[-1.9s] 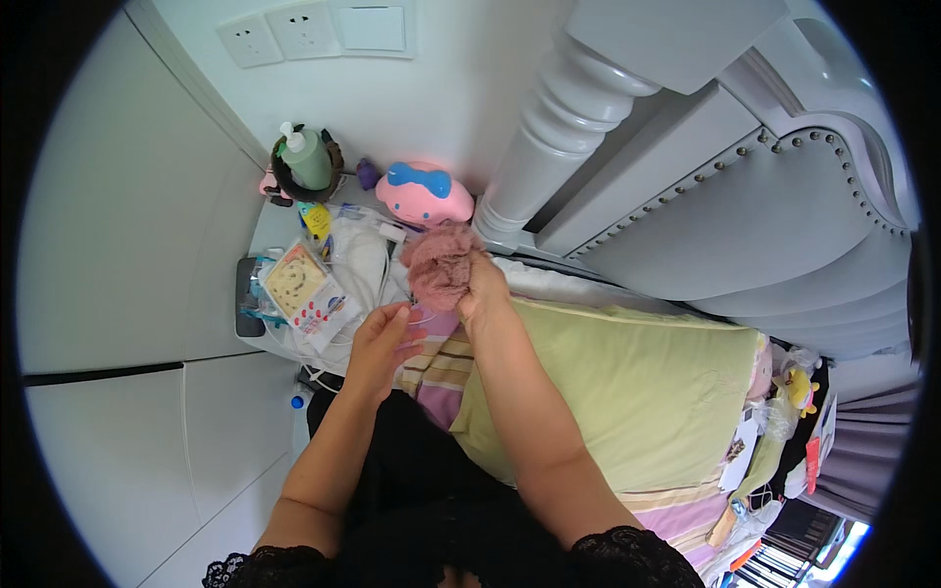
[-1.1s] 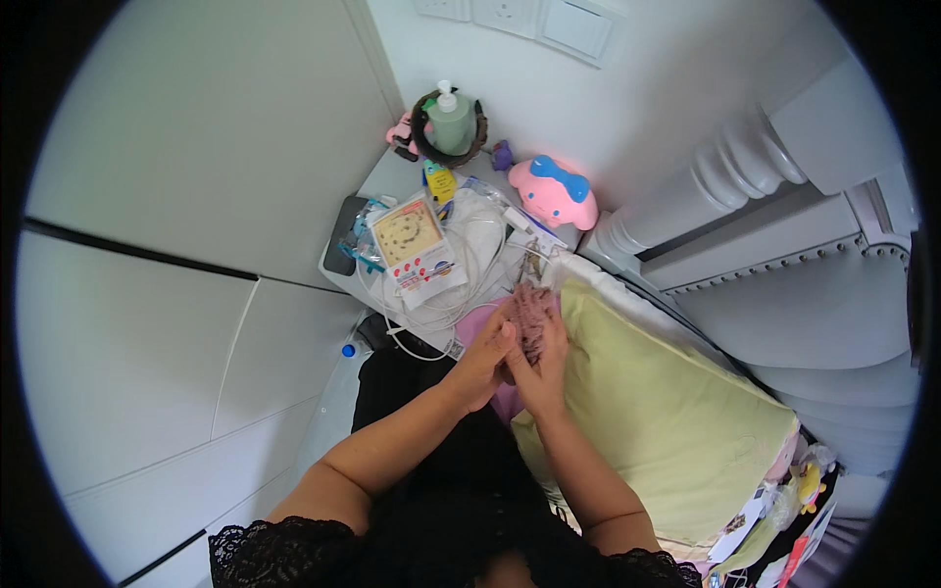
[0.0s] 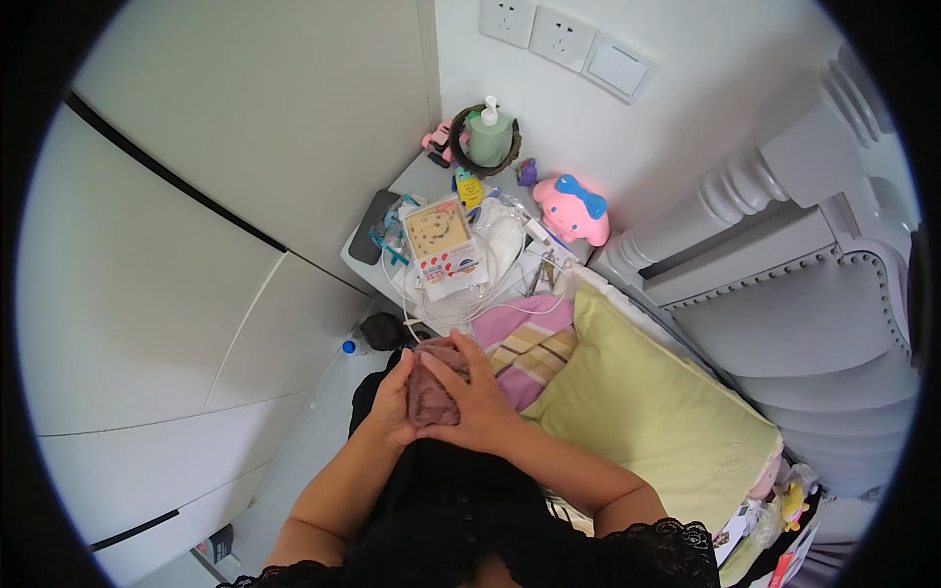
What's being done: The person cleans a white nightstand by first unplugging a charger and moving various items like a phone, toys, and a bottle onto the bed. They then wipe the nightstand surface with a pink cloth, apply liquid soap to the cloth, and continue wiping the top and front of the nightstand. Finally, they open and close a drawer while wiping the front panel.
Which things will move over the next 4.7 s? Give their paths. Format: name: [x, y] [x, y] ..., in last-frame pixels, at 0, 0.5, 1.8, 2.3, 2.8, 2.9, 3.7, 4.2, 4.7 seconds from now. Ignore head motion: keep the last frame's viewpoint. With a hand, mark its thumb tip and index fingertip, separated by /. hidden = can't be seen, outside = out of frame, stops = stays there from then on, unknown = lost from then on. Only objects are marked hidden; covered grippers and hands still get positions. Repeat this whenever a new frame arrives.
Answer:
pink cloth: [437, 385] [671, 198] [497, 27] [648, 107] [561, 41] [534, 34] [550, 271] [535, 344] [571, 331]
left hand: [406, 348]/[448, 344] [458, 349]/[475, 332] [402, 341]/[414, 337] [425, 349]/[436, 342] [425, 328]/[431, 325] [418, 336]/[423, 331] [420, 284]/[419, 277] [555, 6]/[501, 1] outside
right hand: [424, 428]/[428, 355] [660, 211]/[693, 167] [498, 18]/outside [652, 99]/[664, 82] [561, 34]/[573, 15] [535, 21]/[549, 8] [562, 253]/[553, 238] [557, 333]/[522, 303] [594, 329]/[556, 296]

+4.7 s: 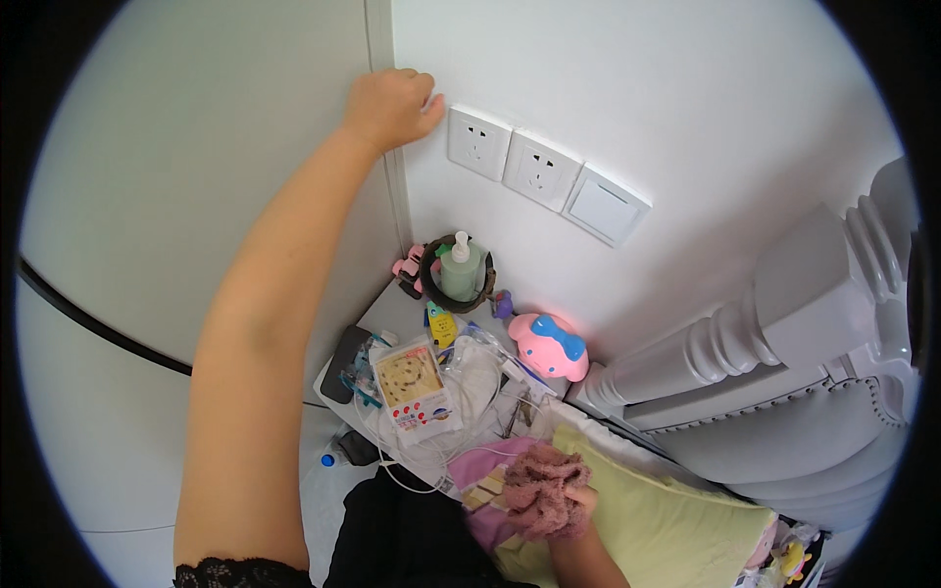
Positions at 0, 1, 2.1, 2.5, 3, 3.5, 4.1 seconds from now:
pink cloth: [545, 490] [526, 496] [606, 553] [580, 534] [576, 528] [591, 533] [598, 545]
printed plastic packet with beige card: [410, 387] [414, 387] [498, 571] outside stops
white charger with cable: [450, 429] [450, 429] [450, 429] [450, 429] [428, 427] [444, 419] [359, 374]
left hand: [463, 107]/[418, 101] [389, 407]/[374, 401] [476, 581]/[477, 574] outside [439, 460]/[438, 443] [445, 420]/[446, 407] [353, 359]/[357, 340]
right hand: [569, 488]/[531, 454] [552, 491]/[513, 464] [632, 555]/[606, 506] [610, 536]/[580, 477] [604, 526]/[571, 477] [618, 534]/[588, 484] [626, 546]/[598, 494]

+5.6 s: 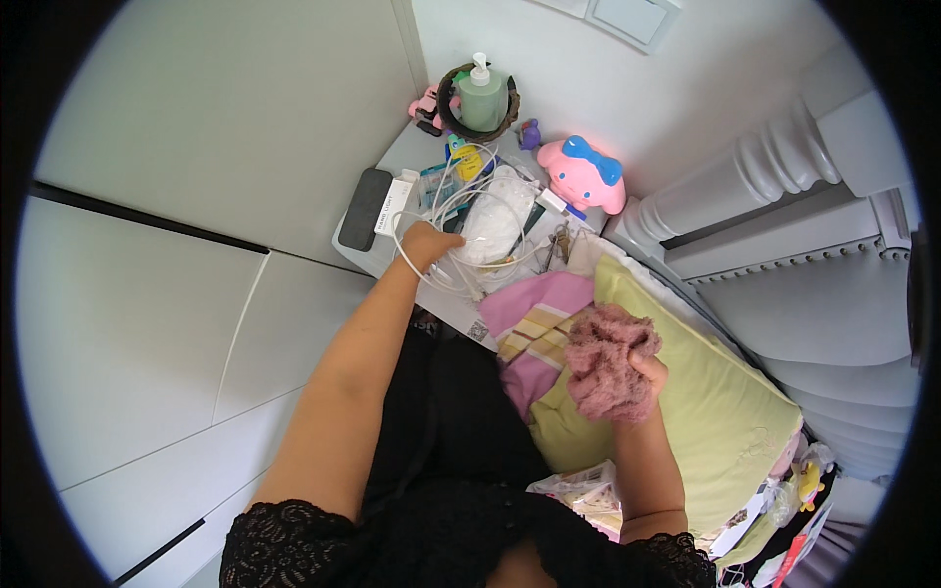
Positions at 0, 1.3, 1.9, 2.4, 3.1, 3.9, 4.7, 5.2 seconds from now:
pink cloth: [612, 362] [511, 258] [566, 257] [605, 279] [768, 455] [736, 526] [729, 486] [720, 489]
white charger with cable: [453, 220] [415, 227] [372, 232] [337, 223] [541, 371] [641, 468] [646, 451] [630, 473]
stack of papers and booklets: [485, 272] [459, 274] [432, 242] [412, 211] [628, 367] [684, 467] [682, 473] [687, 476]
white masks in clear wrapper: [497, 216] [455, 227] [408, 188] [365, 156] [606, 293] [685, 470] [675, 494] [665, 497]
clear packet with teal edges: [438, 188] [438, 188] [438, 188] [438, 188] [438, 188] [438, 188] [671, 506] hidden
left hand: [460, 243]/[441, 245] [421, 258]/[422, 229] [379, 246]/[381, 217] [344, 226]/[345, 196] [561, 391]/[576, 338] [654, 502]/[646, 472] [601, 524]/[628, 519] [470, 282]/[457, 258]
right hand: [638, 355]/[606, 306] [525, 242]/[512, 236] [587, 240]/[559, 225] [626, 263]/[592, 237] [795, 461]/[789, 377] [753, 536]/[763, 463] [750, 489]/[734, 415] [741, 502]/[727, 420]

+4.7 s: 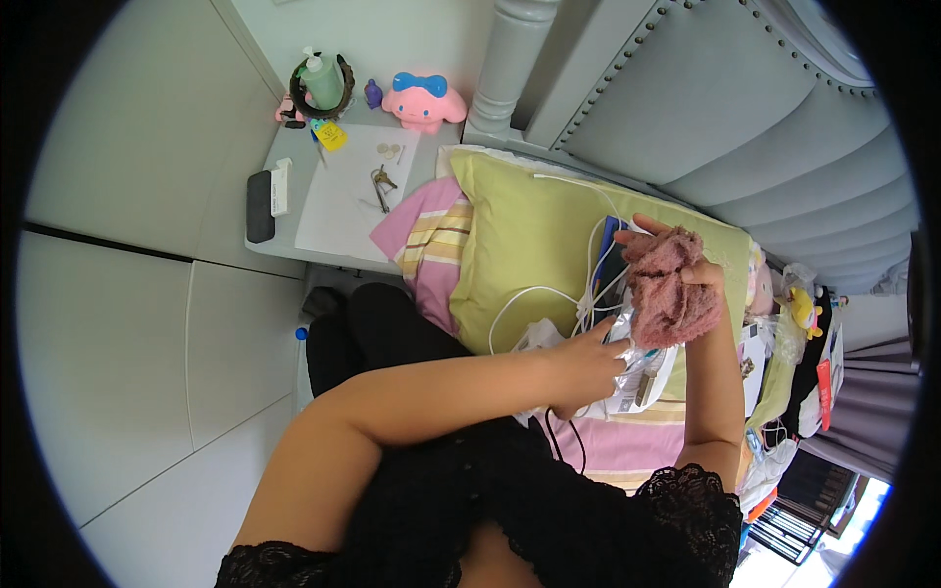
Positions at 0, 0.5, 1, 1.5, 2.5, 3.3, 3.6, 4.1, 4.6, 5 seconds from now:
pink cloth: [670, 288] [658, 291] [452, 190] [327, 225] [720, 319] [729, 321] [634, 256] [571, 239] [773, 287] [734, 297]
white charger with cable: [578, 309] [513, 292] stops
stack of papers and booklets: [629, 316] [613, 341] stops
clear packet with teal edges: [635, 353] hidden hidden hidden [649, 338] stops
dark gray case: [260, 206] [260, 206] [267, 198] [299, 205] [558, 235] [616, 288] stops
slim white box: [281, 187] [281, 187] [281, 187] [318, 177] [720, 233] [679, 264] stops
keys with nail clipper: [381, 185] [381, 185] [381, 185] [381, 185] [381, 185] [381, 185] [381, 185] [376, 171] [663, 292] hidden
left hand: [564, 396]/[594, 383] [343, 217]/[327, 204] [303, 210]/[256, 198] [310, 212]/[282, 212] [566, 215]/[560, 215] [540, 263]/[540, 237] [387, 206]/[378, 207] [381, 178]/[379, 183] [658, 299]/[641, 291] [653, 293]/[642, 276]
right hand: [692, 276]/[632, 218] [688, 291]/[625, 224] [457, 164]/[427, 154] [326, 207]/[321, 205] [725, 287]/[698, 274] [750, 304]/[728, 260] [658, 229]/[612, 180] [585, 215]/[543, 185] [799, 264]/[763, 211] [761, 280]/[725, 218]

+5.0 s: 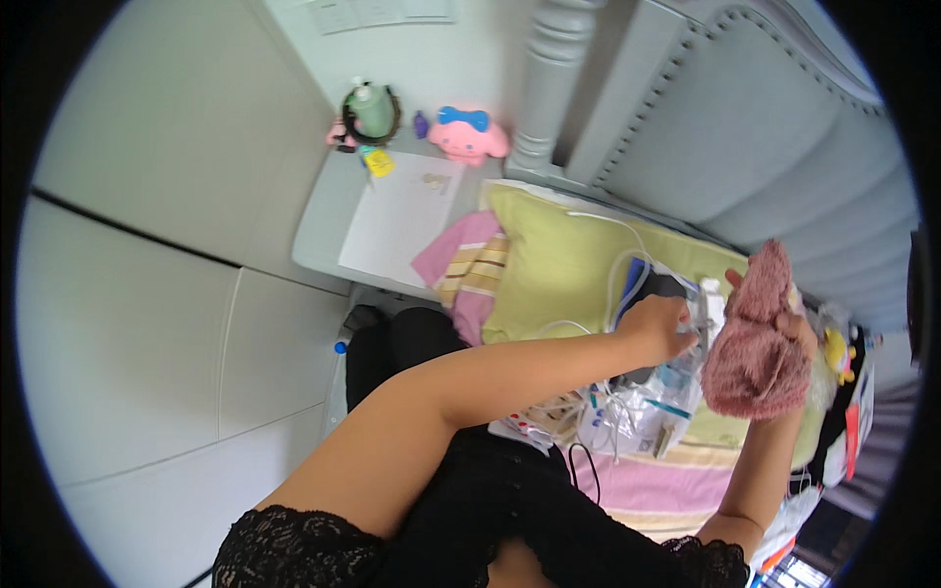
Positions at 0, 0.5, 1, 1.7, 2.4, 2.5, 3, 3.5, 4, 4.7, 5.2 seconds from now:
pink cloth: [757, 341] [530, 230] [476, 306] [475, 302] [482, 283] [474, 275] [472, 229] [486, 212] [457, 113] [469, 142] [450, 200]
pink toy with blue bow: [468, 134] [468, 134] [468, 134] [468, 134] [468, 134] [468, 134] [475, 136] [470, 141] [450, 161] stops
pink and yellow striped sheet: [466, 268] [466, 268] [489, 252] [465, 266] [453, 305] [456, 304] [472, 298] stops
light green pillow: [588, 279] [588, 279] [588, 279] [592, 260] [587, 256] [587, 254] [514, 204] stops
left hand: [683, 335]/[674, 318] [431, 240]/[426, 237] [493, 285]/[492, 276] [525, 237]/[518, 231] [525, 300]/[530, 289] [519, 298]/[525, 290] [472, 145]/[446, 116] [467, 164]/[443, 130] [448, 177]/[442, 145] [447, 185]/[442, 150] [438, 196]/[432, 151]
right hand: [783, 323]/[752, 260] [531, 206]/[509, 197] [464, 286]/[454, 287] [463, 288]/[449, 283] [474, 265]/[460, 261] [465, 256]/[453, 254] [474, 210]/[474, 209] [496, 188]/[494, 186] [455, 117]/[453, 98] [468, 163]/[460, 139] [449, 208]/[450, 189]

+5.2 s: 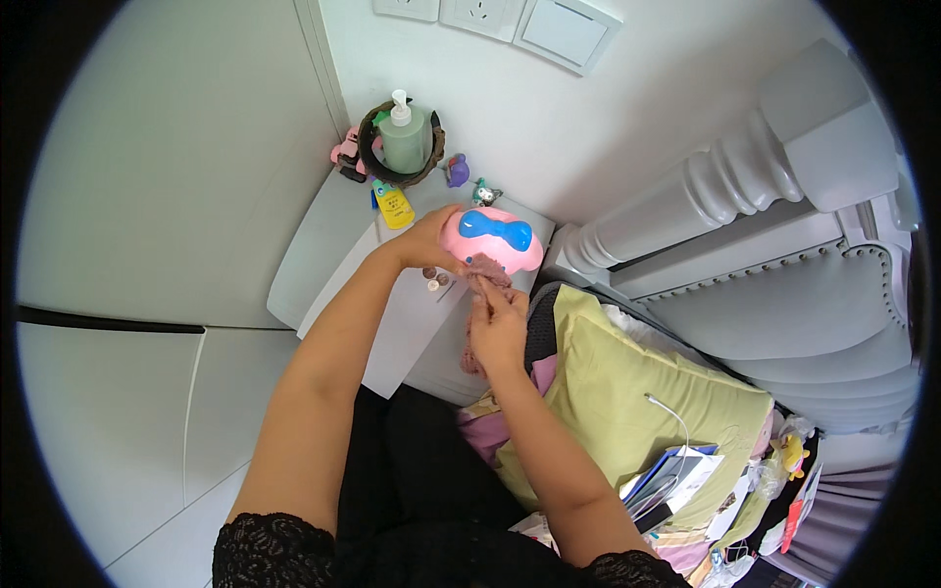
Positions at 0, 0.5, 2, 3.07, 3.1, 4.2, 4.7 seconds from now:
pink cloth: [484, 291] [498, 316] [473, 290] [457, 333] [458, 331] [420, 314] [406, 304]
small teal and white figurine: [485, 194] [485, 194] [421, 232] [393, 275] [395, 273] [391, 264] [391, 264]
small purple toy: [456, 171] [456, 171] [456, 171] [456, 171] [456, 171] [396, 313] [395, 347]
left hand: [464, 273]/[463, 206] [504, 236]/[492, 207] [417, 248]/[425, 258] [388, 280]/[378, 272] [393, 275]/[382, 266] [390, 315]/[382, 278] [370, 308]/[406, 319]
right hand: [481, 301]/[486, 276] [513, 291]/[514, 280] [483, 278]/[490, 258] [460, 312]/[474, 313] [461, 312]/[474, 314] [415, 305]/[414, 294] [403, 336]/[402, 322]

